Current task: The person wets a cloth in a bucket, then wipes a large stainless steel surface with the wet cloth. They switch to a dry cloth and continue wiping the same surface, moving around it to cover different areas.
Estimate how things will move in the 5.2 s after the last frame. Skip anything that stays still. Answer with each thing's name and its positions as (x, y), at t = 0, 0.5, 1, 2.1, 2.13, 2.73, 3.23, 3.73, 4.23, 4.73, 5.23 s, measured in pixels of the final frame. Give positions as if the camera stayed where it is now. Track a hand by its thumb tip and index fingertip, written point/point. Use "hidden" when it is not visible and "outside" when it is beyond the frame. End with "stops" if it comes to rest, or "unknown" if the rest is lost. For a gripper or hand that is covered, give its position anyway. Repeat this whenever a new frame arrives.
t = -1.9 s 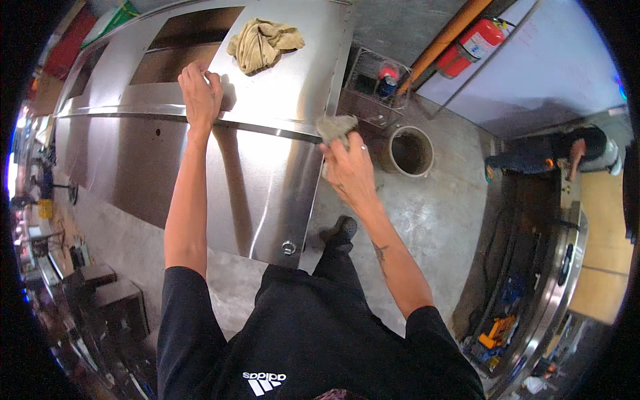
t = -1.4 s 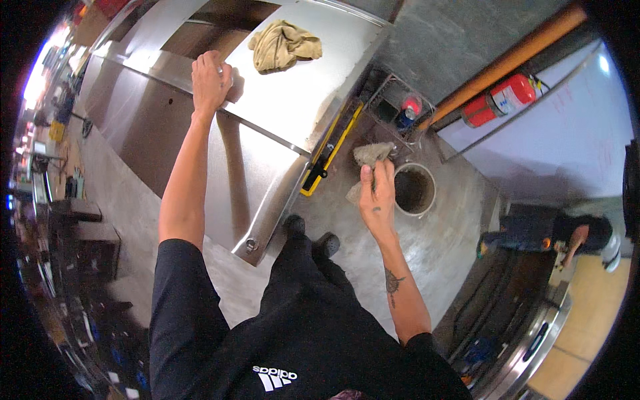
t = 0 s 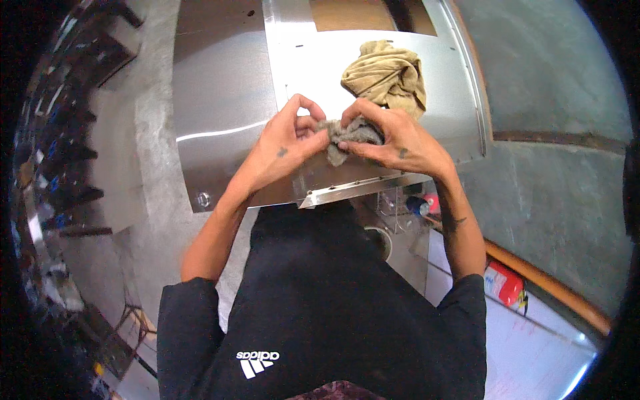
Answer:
grey wiping cloth: (348, 137) (327, 154) (343, 128) (344, 130) (344, 131) (344, 130) (346, 131) (331, 157) (335, 140) (337, 133) (335, 131)
left hand: (326, 138)/(320, 121) (317, 160)/(302, 150) (310, 175)/(303, 165) (307, 182)/(306, 166) (306, 183)/(305, 167) (283, 197)/(275, 182) (301, 207)/(287, 197) (314, 192)/(306, 174) (319, 184)/(317, 170) (295, 197)/(286, 185) (300, 199)/(288, 188)
right hand: (346, 152)/(348, 124) (342, 151)/(320, 136) (326, 174)/(315, 163) (329, 177)/(317, 166) (330, 178)/(318, 168) (328, 186)/(315, 182) (326, 186)/(312, 187) (344, 169)/(330, 151) (373, 141)/(355, 133) (332, 187)/(315, 181) (328, 185)/(306, 188)

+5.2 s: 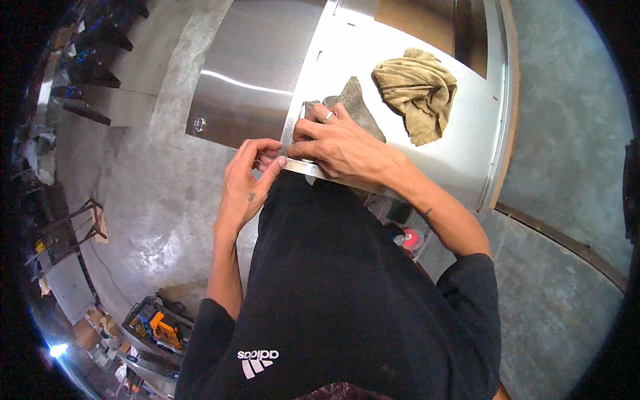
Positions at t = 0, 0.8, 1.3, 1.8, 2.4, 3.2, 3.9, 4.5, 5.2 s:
grey wiping cloth: (346, 114) (340, 107) (349, 119) (335, 112) (334, 115) (414, 149) (421, 156) (437, 173) (437, 163)
left hand: (282, 160)/(276, 145) (280, 159)/(273, 149) (281, 164)/(274, 153) (282, 162)/(275, 152) (276, 164)/(270, 152) (359, 167)/(378, 153) (394, 177)/(399, 178) (424, 186)/(433, 190) (425, 191)/(432, 194)
right hand: (315, 161)/(292, 153) (312, 166)/(301, 157) (328, 171)/(317, 163) (316, 167)/(295, 156) (311, 166)/(297, 159) (422, 193)/(411, 176) (495, 194)/(501, 189) (490, 195)/(501, 189) (490, 199)/(501, 194)

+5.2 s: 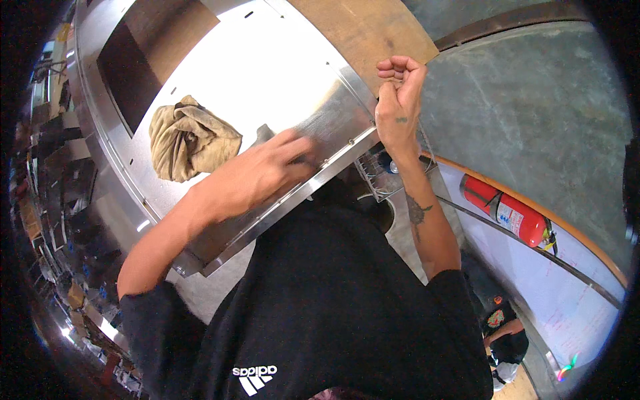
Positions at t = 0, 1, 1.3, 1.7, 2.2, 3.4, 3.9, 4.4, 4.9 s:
grey wiping cloth: (275, 148) (321, 110) (320, 107) (299, 117) (300, 119) (183, 236) (285, 163) (337, 115) (372, 176)
left hand: (291, 185)/(306, 173) (350, 139)/(365, 126) (352, 138)/(367, 125) (327, 156)/(338, 143) (326, 156)/(334, 150) (208, 268)/(218, 253) (287, 180)/(307, 167) (349, 128)/(357, 123) (384, 141)/(387, 125)
right hand: (389, 81)/(394, 60) (390, 80)/(398, 66) (389, 75)/(398, 61) (388, 78)/(396, 61) (390, 72)/(398, 59) (404, 74)/(410, 59) (418, 88)/(423, 72) (446, 98)/(433, 75) (485, 121)/(464, 85)

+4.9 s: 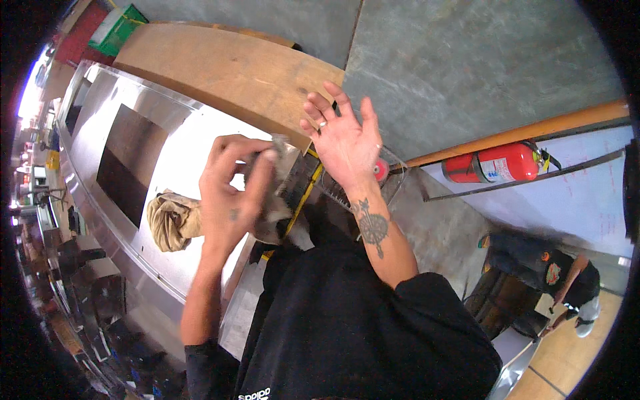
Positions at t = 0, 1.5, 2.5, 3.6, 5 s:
grey wiping cloth: (274, 185) (331, 142) (316, 138) (234, 391) (215, 372)
left hand: (268, 157)/(266, 147) (281, 241)/(293, 235) (298, 266)/(305, 254) (244, 387)/(242, 381) (207, 379)/(200, 366)
right hand: (369, 99)/(330, 86) (326, 135)/(333, 132) (321, 143)/(322, 135) (224, 396)/(212, 385) (223, 375)/(224, 355)

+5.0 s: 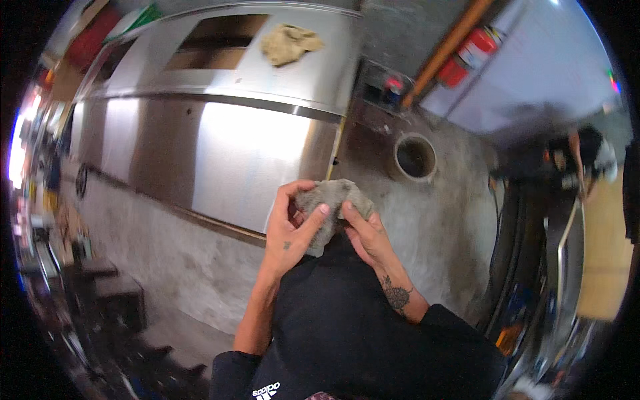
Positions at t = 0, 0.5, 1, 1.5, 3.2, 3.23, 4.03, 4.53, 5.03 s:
grey wiping cloth: (332, 208) (367, 171) (352, 125) (345, 120) (355, 146) (356, 146) (314, 253) (335, 197) (348, 162)
left hand: (328, 208)/(314, 187) (345, 197)/(342, 189) (313, 75)/(309, 64) (309, 80)/(306, 69) (234, 242)/(227, 233) (235, 252)/(230, 244) (303, 249)/(295, 235) (295, 250)/(300, 235) (257, 288)/(255, 282)
right hand: (346, 207)/(336, 191) (357, 159)/(352, 158) (340, 125)/(339, 133) (333, 128)/(335, 132) (352, 160)/(358, 153) (353, 156)/(358, 149) (306, 247)/(304, 227) (322, 199)/(324, 191) (343, 175)/(347, 162)

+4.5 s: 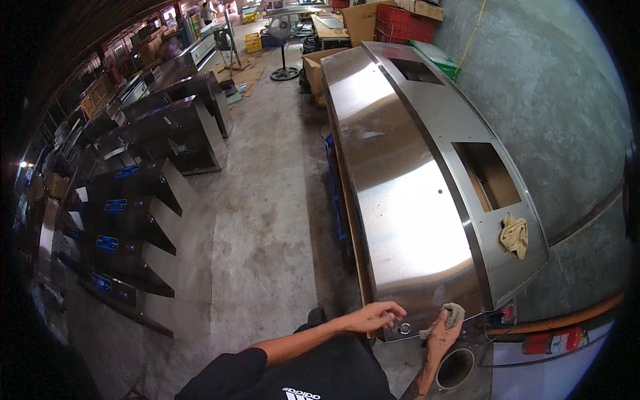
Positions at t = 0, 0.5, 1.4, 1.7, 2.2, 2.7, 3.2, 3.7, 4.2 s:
grey wiping cloth: (449, 318) (471, 309) (479, 293) (476, 282) (485, 301) (470, 238) (472, 242) (469, 243) (444, 181)
left hand: (393, 316)/(404, 312) (304, 294)/(307, 289) (292, 315)/(297, 314) (284, 314)/(289, 313) (260, 319)/(265, 318) (260, 325)/(264, 324) (243, 303)/(247, 303) (256, 230)/(258, 232) (258, 242)/(260, 246)
right hand: (444, 311)/(447, 309) (461, 313)/(469, 309) (471, 300)/(479, 293) (469, 292)/(475, 286) (477, 301)/(484, 297) (466, 244)/(468, 242) (466, 248)/(471, 244) (463, 249)/(469, 244) (438, 187)/(443, 183)

